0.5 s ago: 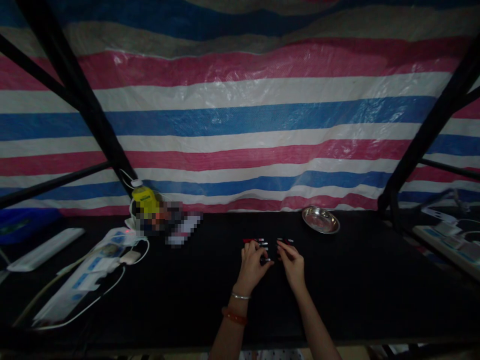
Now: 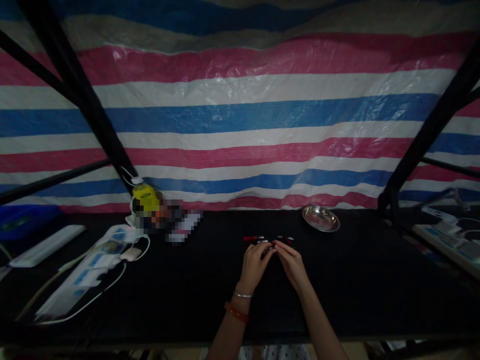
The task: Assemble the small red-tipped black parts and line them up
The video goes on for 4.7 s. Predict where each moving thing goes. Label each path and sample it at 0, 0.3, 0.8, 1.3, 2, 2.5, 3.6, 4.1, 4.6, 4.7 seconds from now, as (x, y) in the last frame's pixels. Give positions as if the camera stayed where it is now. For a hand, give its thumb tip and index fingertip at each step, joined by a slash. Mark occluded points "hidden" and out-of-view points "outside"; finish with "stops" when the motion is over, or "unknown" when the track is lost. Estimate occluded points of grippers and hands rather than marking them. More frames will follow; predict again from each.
black pen with silver tip: (266, 250) (266, 252) (268, 254) (268, 253) (266, 251) (265, 254) (254, 255) stops
left hand: (274, 251)/(274, 247) (272, 250)/(276, 245) (274, 251)/(279, 245) (273, 252)/(278, 245) (271, 249)/(274, 244) (271, 251)/(273, 246) (253, 260)/(250, 255) (249, 262)/(249, 255) (247, 263)/(244, 256) (246, 262)/(243, 257)
right hand: (278, 248)/(276, 241) (275, 249)/(273, 243) (276, 248)/(275, 241) (276, 248)/(275, 238) (273, 251)/(273, 238) (271, 250)/(271, 248) (267, 254)/(264, 251) (269, 256)/(268, 253) stops

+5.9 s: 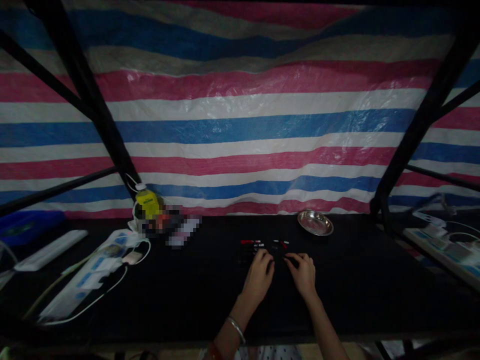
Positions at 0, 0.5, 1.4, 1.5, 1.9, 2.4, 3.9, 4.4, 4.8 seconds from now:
black pen with silver tip: (252, 254) (252, 254) (252, 254) (252, 254) (252, 254) (252, 254) (261, 250) (261, 251) (263, 254)
left hand: (272, 263)/(276, 261) (278, 270)/(286, 269) (277, 269)/(281, 270) (277, 268)/(281, 270) (277, 266)/(283, 267) (276, 265)/(281, 263) (254, 256)/(259, 248) (259, 258)/(264, 248) (265, 255)/(265, 247)
right hand: (287, 259)/(286, 255) (283, 264)/(283, 264) (282, 265)/(283, 262) (284, 263)/(284, 259) (284, 262)/(282, 258) (280, 260)/(281, 254) (277, 247)/(281, 240) (274, 250)/(274, 243) (275, 251)/(278, 243)

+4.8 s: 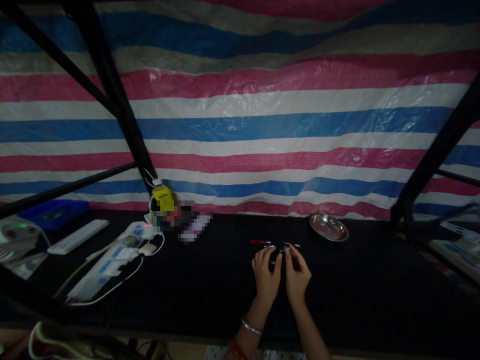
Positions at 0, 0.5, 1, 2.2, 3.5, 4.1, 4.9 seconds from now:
black pen with silver tip: (274, 255) (270, 251) (264, 249) (262, 253) hidden (261, 255) (261, 255)
left hand: (277, 256)/(277, 249) (261, 246)/(266, 255) (249, 241)/(252, 251) (250, 245)/(251, 249) (269, 254)/(272, 253) (288, 260)/(294, 255) (285, 255)/(289, 250)
right hand: (287, 253)/(290, 245) (284, 252)/(285, 247) (281, 250)/(281, 247) (272, 253)/(272, 252) (294, 251)/(290, 247) (296, 253)/(292, 251) (296, 248)/(292, 250)

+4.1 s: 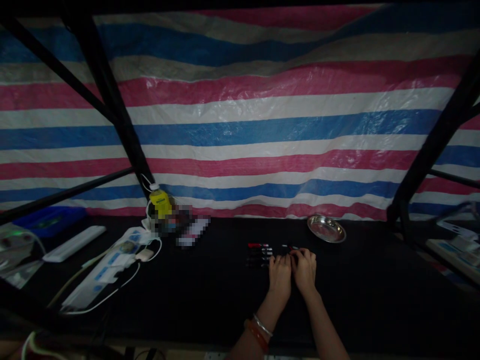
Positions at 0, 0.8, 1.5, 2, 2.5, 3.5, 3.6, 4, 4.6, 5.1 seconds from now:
black pen with silver tip: (260, 253) (260, 253) (260, 253) (260, 253) (260, 253) (267, 251) (266, 251) (271, 255) (268, 254) (261, 250)
small red-tipped black part: hidden (288, 251) (283, 251) (282, 252) (280, 252) (279, 244) (279, 244) hidden hidden hidden
left hand: (286, 263)/(292, 257) (282, 258)/(286, 252) (281, 258)/(285, 252) (285, 265)/(291, 257) (255, 257)/(248, 249) (261, 257)/(261, 250) (261, 257)/(261, 250) (265, 260)/(266, 252) (265, 259)/(267, 252) (251, 250)/(255, 263)
right hand: (293, 255)/(290, 254) (293, 250)/(289, 252) (284, 255)/(284, 249) (287, 254)/(288, 249) (281, 251)/(282, 246) (282, 245)/(287, 239) (281, 246)/(286, 239) (289, 248)/(294, 243) (275, 251)/(276, 242) (270, 249)/(271, 247)

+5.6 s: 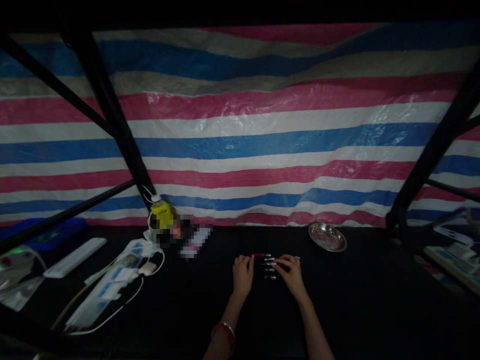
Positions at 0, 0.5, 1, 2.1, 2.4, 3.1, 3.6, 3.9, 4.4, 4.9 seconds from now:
small black part with silver end: hidden hidden (287, 254) (288, 254) (289, 254) (270, 262) (269, 263) (268, 262) (269, 263) (272, 259)
left hand: (252, 256)/(255, 265) (251, 255)/(251, 261) (245, 254)/(248, 258) (289, 250)/(296, 248) (286, 256)/(292, 252) (268, 261)/(266, 254) (266, 261)/(263, 256) (264, 260)/(262, 256) (269, 261)/(266, 257) (276, 268)/(275, 258)
right hand: (274, 264)/(274, 261) (274, 263)/(273, 260) (301, 261)/(301, 252) (299, 258)/(297, 255) (292, 261)/(289, 253) (276, 269)/(271, 263) (275, 270)/(269, 264) (274, 271)/(269, 265) (274, 272)/(269, 265) (277, 272)/(272, 258)

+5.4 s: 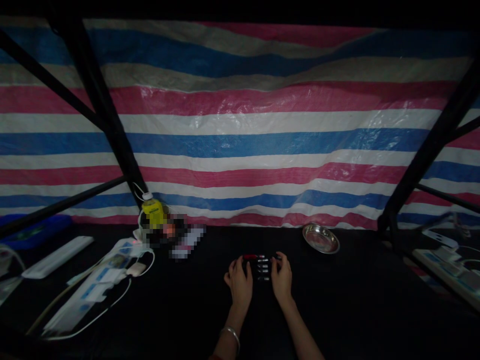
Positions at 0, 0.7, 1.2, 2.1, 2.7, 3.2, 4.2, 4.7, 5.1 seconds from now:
small black part with silver end: (275, 260) (264, 256) hidden hidden hidden hidden hidden hidden hidden
left hand: (246, 264)/(244, 257) (248, 265)/(248, 257) (253, 267)/(253, 257) (246, 262)/(251, 264) (243, 257)/(245, 258) (242, 259)/(244, 259) (245, 259)/(247, 258) (251, 263)/(253, 259) (256, 266)/(257, 256)
right hand: (274, 258)/(275, 253) (269, 258)/(272, 250) (267, 249)/(270, 244) (264, 247)/(265, 244) (267, 259)/(266, 256) (273, 259)/(271, 253) (285, 264)/(280, 261) (290, 268)/(283, 265) (277, 264)/(274, 261)

